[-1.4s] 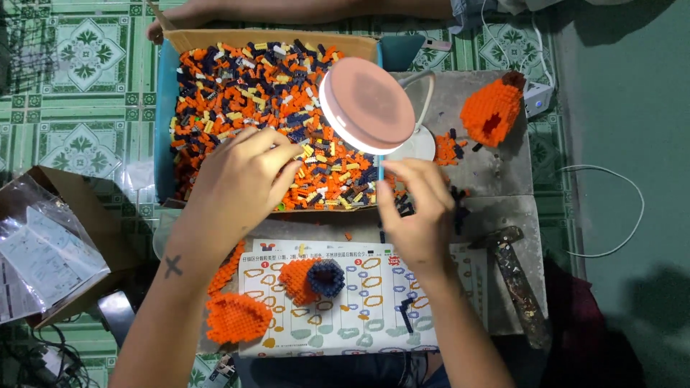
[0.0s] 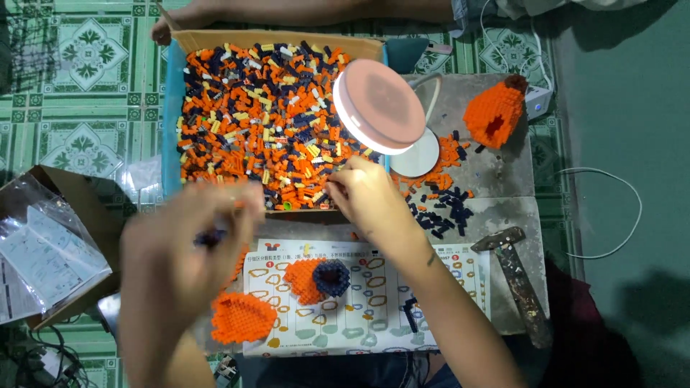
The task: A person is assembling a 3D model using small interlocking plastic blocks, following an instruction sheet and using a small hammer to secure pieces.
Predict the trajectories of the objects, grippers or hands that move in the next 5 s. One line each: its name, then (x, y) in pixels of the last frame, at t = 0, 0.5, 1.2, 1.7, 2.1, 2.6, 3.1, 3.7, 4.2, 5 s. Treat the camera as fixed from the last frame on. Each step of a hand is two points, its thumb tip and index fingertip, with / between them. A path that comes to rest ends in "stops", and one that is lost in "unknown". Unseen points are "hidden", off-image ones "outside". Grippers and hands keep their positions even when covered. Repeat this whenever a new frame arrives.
left hand: (254, 235)/(243, 221) (265, 363)/(261, 347) (237, 174)/(243, 146) (237, 173)/(242, 159) (240, 169)/(244, 160) (216, 171)/(220, 159) (286, 221)/(287, 209) (163, 113)/(173, 95) (212, 114)/(214, 75) (277, 137)/(246, 104)
right hand: (331, 188)/(334, 185) (332, 181)/(330, 177) (337, 143)/(338, 158) (265, 164)/(262, 155) (292, 170)/(281, 148) (277, 169)/(271, 159) (323, 187)/(303, 205) (438, 228)/(444, 232) (433, 240)/(436, 234) (440, 263)/(441, 255)

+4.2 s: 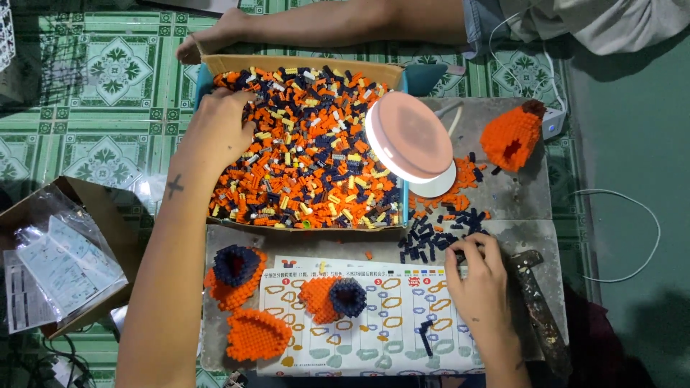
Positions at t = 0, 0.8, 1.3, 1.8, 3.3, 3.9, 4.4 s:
handful of mixed-color small blocks: hidden hidden (274, 126) (281, 129) (289, 152) stops
left hand: (247, 127)/(251, 93) (305, 149)/(278, 119) (287, 121)/(275, 126) (258, 91)/(291, 101) (249, 96)/(307, 94) (245, 101)/(307, 82) (246, 101)/(308, 88)
right hand: (449, 254)/(452, 248) (456, 277)/(457, 269) (458, 283)/(460, 275) (456, 281)/(458, 273) (323, 161)/(319, 150) (325, 170)/(325, 137) (330, 166)/(324, 144)

